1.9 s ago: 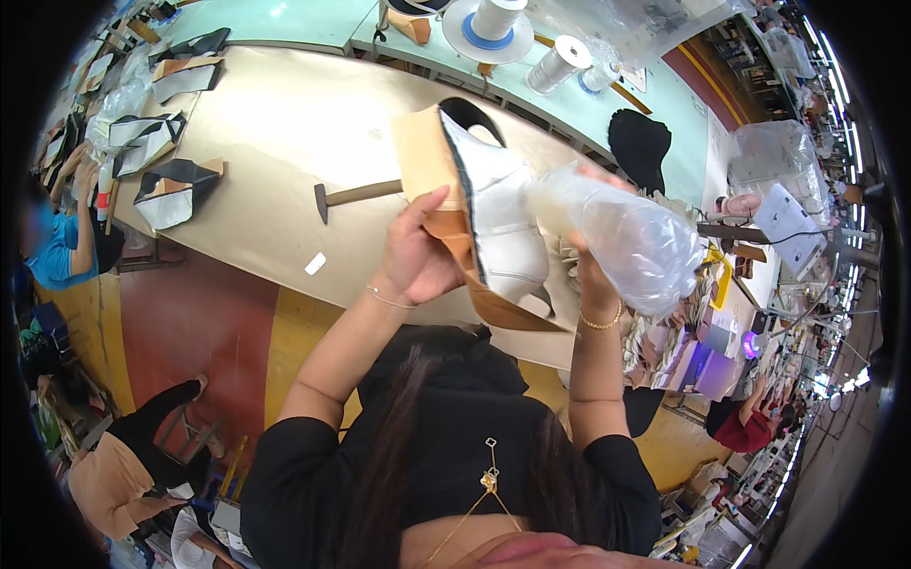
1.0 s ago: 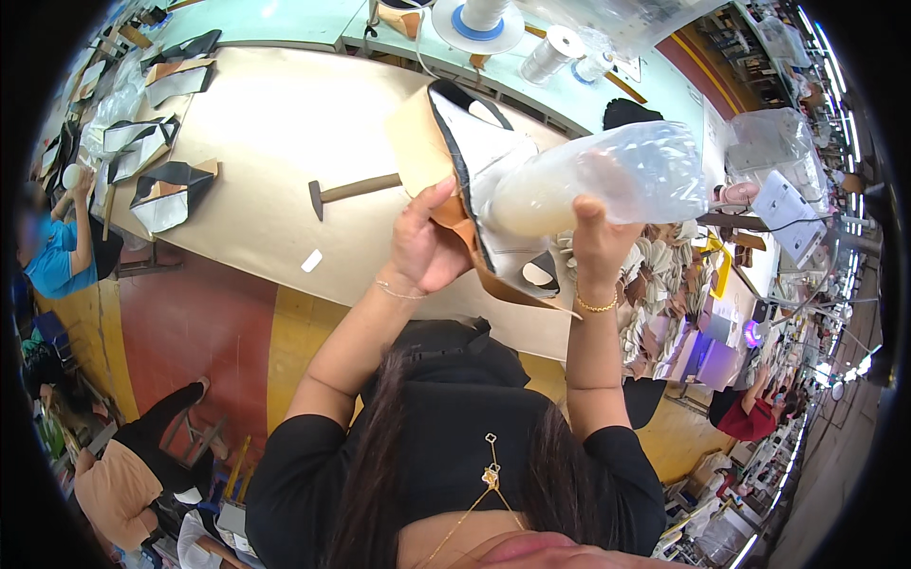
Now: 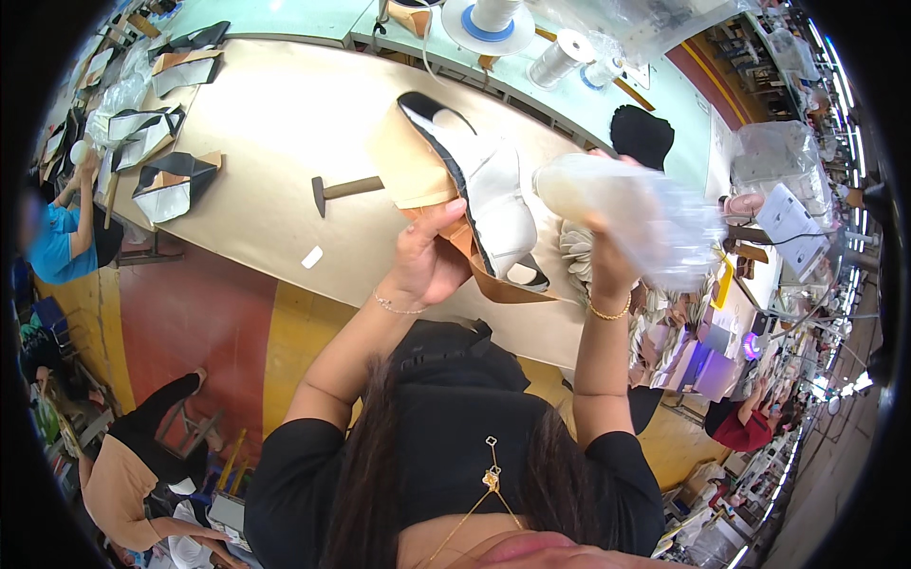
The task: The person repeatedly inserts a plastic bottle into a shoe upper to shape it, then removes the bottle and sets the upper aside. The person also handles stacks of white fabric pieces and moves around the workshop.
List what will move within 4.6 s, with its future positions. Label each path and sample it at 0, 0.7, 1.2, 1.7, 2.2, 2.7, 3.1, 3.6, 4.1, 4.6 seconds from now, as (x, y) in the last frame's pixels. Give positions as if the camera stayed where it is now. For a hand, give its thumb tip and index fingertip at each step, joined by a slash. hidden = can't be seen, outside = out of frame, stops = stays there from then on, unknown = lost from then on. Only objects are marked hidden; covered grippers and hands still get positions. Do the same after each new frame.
clear plastic bottle: (629, 216) (620, 217) (625, 225) (588, 168) (528, 147) (515, 164) (522, 154) (508, 151) (451, 225) (400, 332)
tan, white and black shoe upper: (461, 195) (454, 191) (450, 197) (318, 178) (172, 150) (171, 153) (173, 152) (223, 146) (203, 177) (203, 177)
tan, white and black shoe upper: (174, 186) (174, 186) (174, 186) (174, 186) (174, 186) (174, 186) (162, 203) (201, 191) (217, 182) (217, 182)
left hand: (456, 199)/(484, 172) (409, 178)/(454, 159) (405, 175)/(455, 162) (272, 174)/(304, 151) (183, 192)/(190, 185) (207, 166)/(222, 170) (201, 159)/(214, 176) (265, 175)/(275, 181) (297, 273)/(288, 272) (421, 400)/(417, 398)
right hand: (577, 227)/(613, 162) (570, 225)/(614, 184) (583, 250)/(605, 173) (560, 175)/(599, 134) (497, 157)/(540, 111) (483, 177)/(526, 130) (492, 164)/(529, 124) (482, 161)/(513, 125) (447, 233)/(449, 199) (399, 354)/(382, 309)

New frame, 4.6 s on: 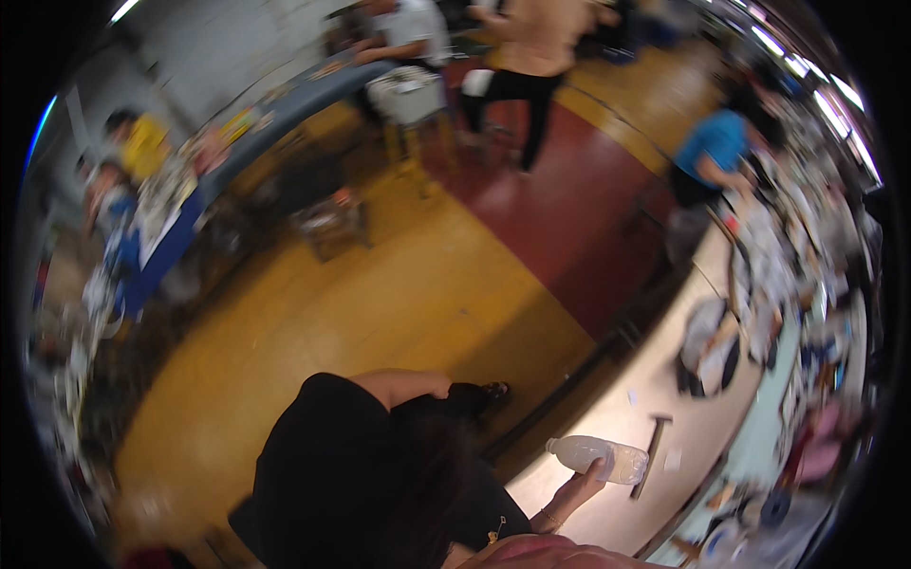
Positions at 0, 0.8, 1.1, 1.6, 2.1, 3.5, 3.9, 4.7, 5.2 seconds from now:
clear plastic bottle: (599, 458) (410, 335) (406, 334) (454, 366) (483, 369) (492, 375) (492, 361) (441, 340) (461, 348)
left hand: (444, 394)/(441, 387) (368, 421)/(367, 420) (370, 429)/(373, 427) (387, 426)/(389, 426) (384, 431)/(387, 430) (383, 415)/(383, 414) (395, 413)/(394, 409) (398, 408)/(397, 402) (412, 400)/(411, 393)
right hand: (603, 458)/(608, 446) (423, 336)/(441, 313) (420, 333)/(437, 314) (466, 361)/(479, 343) (494, 363)/(504, 343) (506, 368)/(514, 351) (502, 353)/(510, 341) (445, 333)/(454, 321) (465, 339)/(473, 329)

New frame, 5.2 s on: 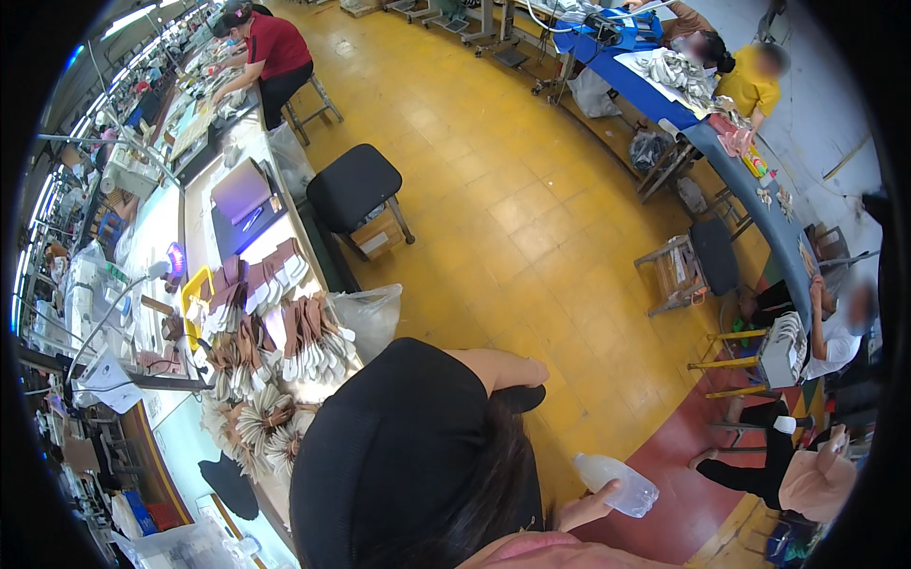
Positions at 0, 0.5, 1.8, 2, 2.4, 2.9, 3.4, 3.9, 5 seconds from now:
clear plastic bottle: (616, 484) (619, 484) outside outside outside outside outside hidden hidden
left hand: (524, 384)/(530, 381) (526, 381)/(529, 378) (539, 381)/(540, 383) (547, 388)/(548, 390) (537, 372)/(539, 373) (526, 348)/(529, 349) (511, 363)/(513, 362) (481, 296)/(481, 301) (399, 201)/(399, 207)
right hand: (619, 482)/(616, 477) (623, 483)/(622, 476) (549, 553)/(543, 562) outside outside outside outside (568, 376)/(575, 376) (498, 134)/(502, 138)

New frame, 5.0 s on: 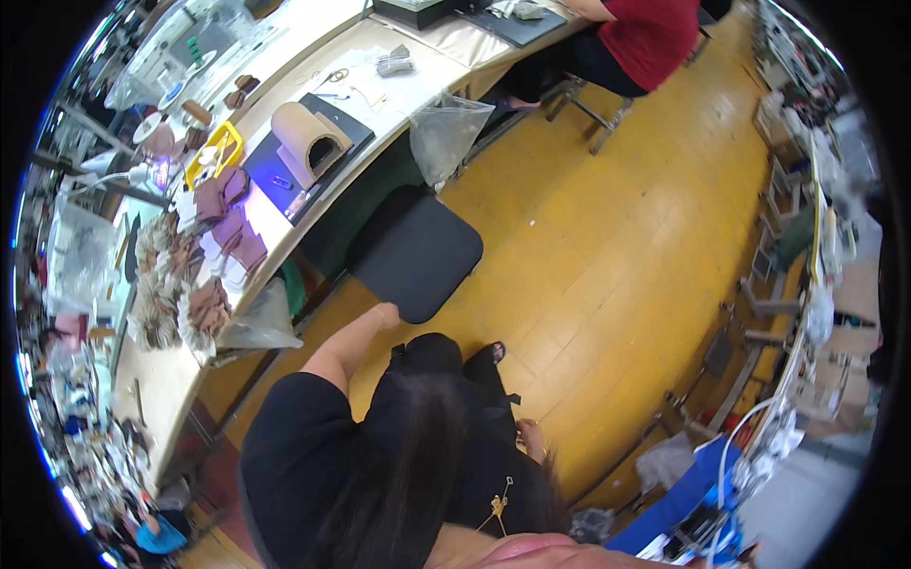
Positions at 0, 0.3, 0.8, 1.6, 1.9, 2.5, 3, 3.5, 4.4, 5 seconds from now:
small bundle of grey-white fabric pieces: (530, 10) (530, 10) (530, 10) (530, 10) (536, 20) (597, 97) (655, 130) (711, 119) (711, 86) (738, 72)
left hand: (392, 323)/(392, 320) (428, 281)/(424, 283) (551, 77)/(544, 75) (533, 26)/(525, 5) (536, 28)/(530, 20) (597, 103)/(596, 102) (658, 136)/(649, 131) (713, 125)/(705, 122) (715, 89)/(705, 87) (740, 75)/(734, 72)
right hand: (518, 421)/(518, 422) (604, 310)/(604, 310) (610, 244)/(608, 247) (591, 103)/(592, 108) (583, 126)/(584, 133) (614, 155)/(612, 162) (688, 253)/(686, 252) (737, 197)/(734, 199) (761, 128)/(759, 129) (763, 138)/(763, 140)

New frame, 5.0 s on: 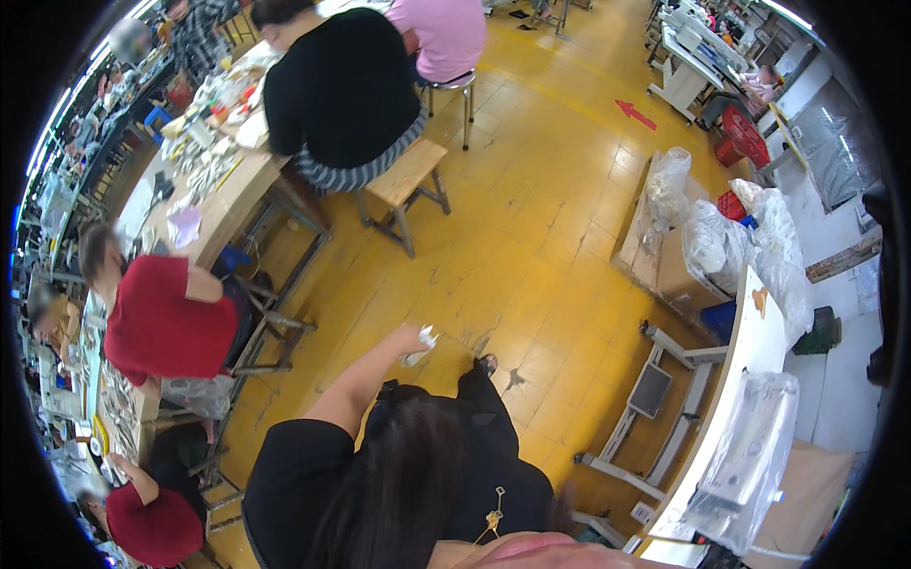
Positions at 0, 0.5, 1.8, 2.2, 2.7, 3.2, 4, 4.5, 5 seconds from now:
small bundle of grey-white fabric pieces: (421, 343) (442, 261) (541, 63) (570, 40) (579, 16) (618, 9) outside outside outside
left hand: (429, 351)/(418, 339) (458, 259)/(443, 259) (548, 61)/(538, 64) (575, 38)/(566, 40) (583, 13)/(576, 15) (621, 6)/(619, 8) outside outside outside
right hand: (514, 465)/(512, 469) (614, 249)/(613, 251) (614, 90)/(614, 94) (626, 90)/(626, 94) (604, 18)/(604, 21) (617, 7)/(619, 11) outside outside outside

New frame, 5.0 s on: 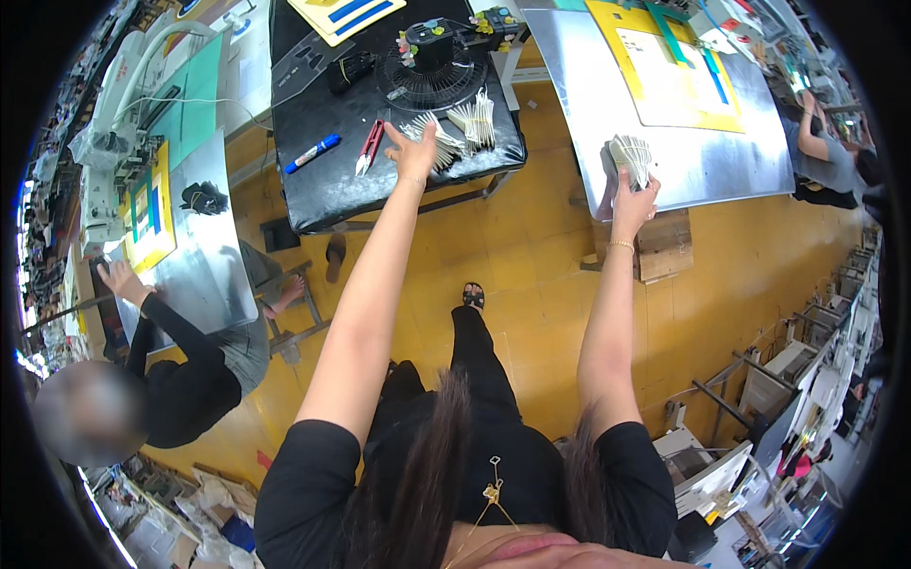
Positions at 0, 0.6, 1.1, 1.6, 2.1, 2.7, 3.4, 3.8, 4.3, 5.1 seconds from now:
thick banded stack of white fabric pieces: (437, 142) (385, 200) (290, 401) (321, 551) (255, 554) (191, 527) (140, 502) (138, 503) (134, 499) (115, 478)
thinner banded stack of white fabric pieces: (474, 121) (471, 113) (485, 247) (322, 490) (243, 538) (180, 516) (131, 490) (130, 493) (128, 489) (112, 468)
left hand: (435, 125)/(382, 125) (378, 199)/(360, 177) (286, 405)/(268, 353) (316, 551)/(312, 533) (258, 561)/(256, 540) (193, 530)/(190, 517) (143, 508)/(142, 493) (141, 509)/(139, 497) (135, 504)/(136, 493) (116, 481)/(118, 472)
right hand: (622, 167)/(651, 173) (463, 131)/(469, 109) (483, 261)/(481, 241) (321, 497)/(313, 484) (230, 536)/(237, 535) (174, 516)/(176, 511) (125, 490)/(129, 484) (124, 493)/(129, 487) (121, 488)/(127, 484) (106, 467)/(113, 465)

